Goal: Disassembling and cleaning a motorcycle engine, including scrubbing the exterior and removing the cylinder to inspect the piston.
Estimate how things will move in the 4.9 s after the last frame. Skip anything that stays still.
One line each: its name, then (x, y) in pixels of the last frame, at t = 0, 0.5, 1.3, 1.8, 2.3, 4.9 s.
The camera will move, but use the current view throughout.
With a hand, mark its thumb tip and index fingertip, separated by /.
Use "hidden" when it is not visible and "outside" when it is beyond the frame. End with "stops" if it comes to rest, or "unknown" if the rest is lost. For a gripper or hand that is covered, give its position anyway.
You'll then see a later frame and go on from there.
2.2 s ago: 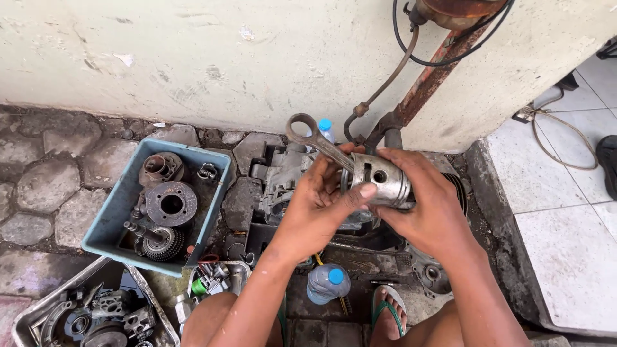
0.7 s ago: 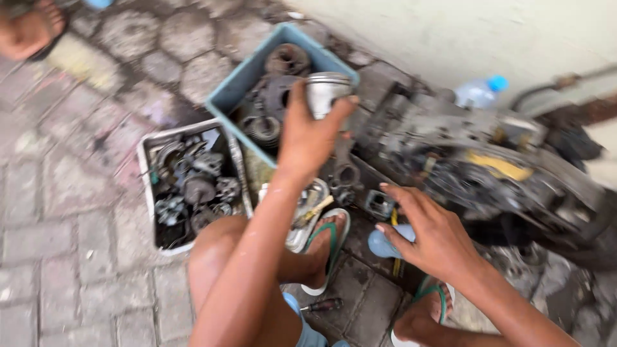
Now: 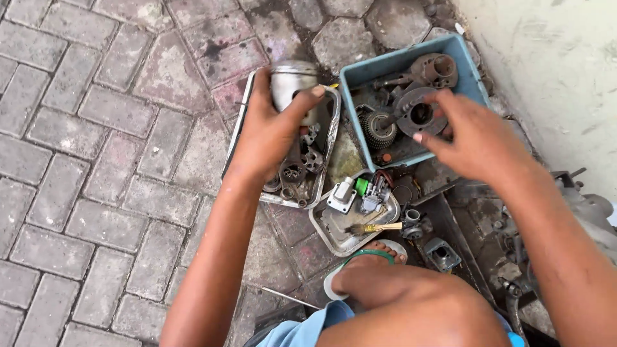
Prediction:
silver metal piston: (294, 89) (348, 134) (409, 167) (437, 200) (473, 226) outside
steel connecting rod: (301, 169) (339, 183) (386, 209) (414, 228) (456, 255) hidden
long screwdriver with black and red handle: (301, 302) (301, 302) (301, 302) (301, 302) (301, 302) outside
left hand: (328, 93)/(299, 78) (375, 133)/(348, 122) (424, 171)/(390, 153) (443, 200)/(445, 180) (476, 236)/(481, 206) outside
right hand: (424, 141)/(426, 103) (447, 169)/(452, 143) (470, 207)/(478, 186) (476, 241)/(485, 223) (480, 259)/(493, 234) outside

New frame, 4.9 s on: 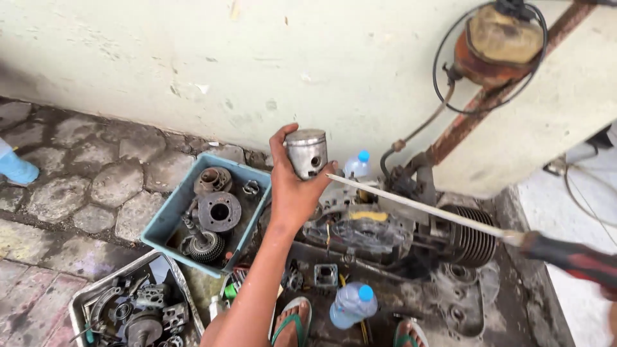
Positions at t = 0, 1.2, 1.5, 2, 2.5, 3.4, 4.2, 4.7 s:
silver metal piston: (308, 153) (316, 150) (319, 148) (318, 150) (321, 151) (316, 144) (312, 143) (322, 143)
long screwdriver with black and red handle: (492, 231) (377, 233) (366, 246) (360, 255) (362, 250) (355, 246) (359, 238) (385, 233)
left hand: (333, 165)/(299, 130) (335, 157)/(314, 141) (338, 155)/(315, 140) (335, 159)/(315, 139) (337, 160)/(318, 141) (338, 151)/(315, 132) (333, 146)/(309, 134) (341, 152)/(319, 130)
right hand: (606, 269)/(586, 254) (397, 285)/(415, 260) (369, 313)/(379, 261) (376, 307)/(371, 280) (370, 300)/(378, 268) (360, 297)/(373, 266) (368, 272)/(373, 253) (406, 263)/(408, 246)

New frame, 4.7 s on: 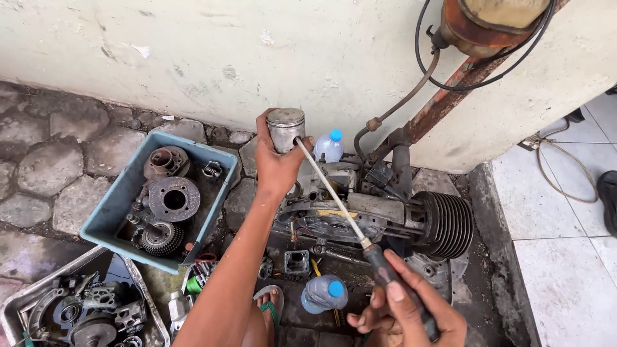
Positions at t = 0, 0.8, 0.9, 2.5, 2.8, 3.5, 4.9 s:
silver metal piston: (286, 129) (296, 140) (295, 141) (357, 195) (340, 159) (334, 172) (357, 169)
steel connecting rod: hidden hidden hidden (382, 253) (357, 212) (364, 220) (374, 216)
long screwdriver with black and red handle: (361, 235) (415, 253) (415, 256) hidden (526, 274) (498, 206) (390, 144)
left hand: (309, 140)/(283, 113) (326, 169)/(319, 142) (328, 170)/(321, 144) (370, 232)/(351, 169) (352, 171)/(335, 140) (345, 176)/(340, 156) (350, 168)/(363, 171)
right hand: (385, 282)/(386, 254) (490, 327)/(480, 301) (493, 314)/(474, 306) unknown

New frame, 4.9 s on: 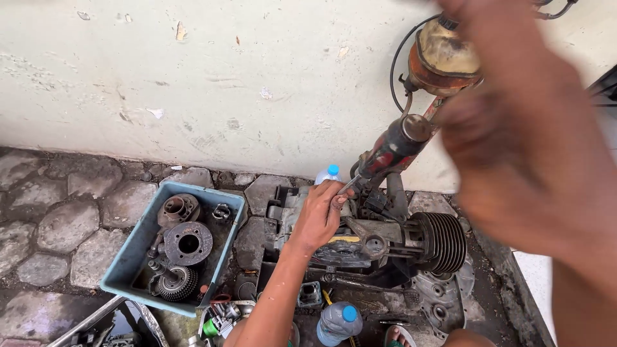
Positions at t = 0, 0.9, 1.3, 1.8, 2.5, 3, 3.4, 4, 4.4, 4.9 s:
silver metal piston: (345, 196) (344, 203) (347, 204) (347, 203) (338, 205) (332, 205) (318, 188) (307, 200) (325, 214) (367, 254)
steel connecting rod: (364, 235) (365, 239) (366, 237) (364, 236) (359, 240) (360, 242) (358, 245) (341, 204) (353, 232) (346, 264)
long screwdriver with black and red handle: (371, 172) (371, 174) (358, 182) (366, 176) (392, 156) (419, 185) (435, 201) (453, 227) (421, 262) (394, 303)
left hand: (339, 195)/(351, 196) (338, 197)/(348, 201) (337, 198)/(347, 202) (341, 196)/(353, 198) (364, 218)/(350, 179) (357, 226)/(335, 197) (339, 208)/(310, 161) (312, 199)/(297, 180) (332, 211)/(320, 193) (378, 261)/(365, 228)
right hand: (374, 121)/(354, 55) (425, 110)/(418, 87) (308, 90)/(290, 57) (445, 106)/(463, 112) (407, 113)/(438, 100) (477, 161)/(494, 170) (501, 194)/(510, 200) (514, 214)/(528, 220) (460, 229)/(473, 227) (374, 289)/(381, 290)

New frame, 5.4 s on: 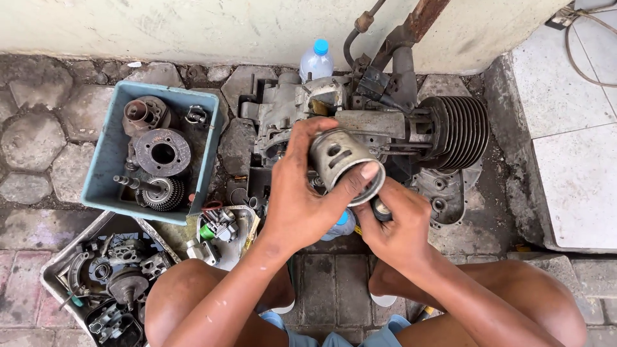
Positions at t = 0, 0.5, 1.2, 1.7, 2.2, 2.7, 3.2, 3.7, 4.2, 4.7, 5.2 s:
silver metal piston: (347, 166) (291, 148) (317, 167) (301, 193) (299, 207) (291, 216) (305, 224) (277, 206) (243, 92) (232, 82) (268, 85)
steel connecting rod: (327, 206) (324, 233) hidden hidden hidden hidden hidden hidden (357, 209) stops
long screwdriver with black and red handle: (380, 212) (343, 240) (330, 226) (323, 218) (326, 243) (317, 237) stops
large plastic bottle with blue cap and label: (338, 225) (338, 225) (338, 225) (338, 225) (338, 225) (338, 225) (336, 222) (360, 207) (415, 161) (441, 138) (463, 108)
left hand: (370, 169)/(337, 129) (301, 136)/(269, 117) (333, 166)/(311, 157) (314, 187)/(294, 176) (283, 215)/(280, 189) (273, 211)/(271, 198) (294, 212)/(295, 210) (288, 200)/(280, 194) (187, 92)/(222, 68) (227, 96)/(198, 74) (263, 93)/(248, 76)
right hand: (366, 194)/(369, 200) (317, 245)/(321, 239) (310, 254)/(316, 248) (314, 224)/(315, 221) (283, 225)/(283, 228) (296, 228)/(297, 230) (309, 237)/(337, 218) (340, 219)/(359, 205) (399, 194)/(441, 137) (440, 166)/(424, 90) (472, 137)/(455, 66)

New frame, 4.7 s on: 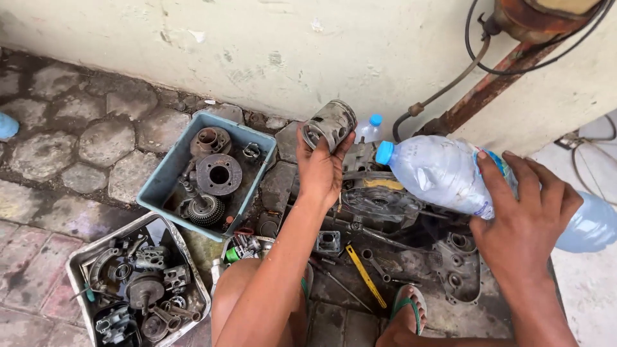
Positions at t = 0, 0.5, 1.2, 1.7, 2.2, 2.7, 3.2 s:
silver metal piston: (329, 125) (356, 133) (359, 140) (360, 137) (362, 131) (381, 133) (378, 134)
large plastic bottle with blue cap and label: (492, 191) (513, 168) (523, 169) (537, 165) (544, 170) (570, 163) (564, 167)
left hand: (325, 134)/(303, 115) (352, 137)/(343, 124) (363, 148)/(360, 136) (364, 148)/(365, 135) (369, 142)/(357, 125) (381, 151)/(368, 111) (371, 126)/(361, 110)
right hand: (484, 216)/(482, 155) (513, 196)/(505, 144) (513, 202)/(508, 148) (529, 199)/(533, 138) (546, 191)/(526, 146) (550, 193)/(562, 139) (544, 191)/(552, 141)

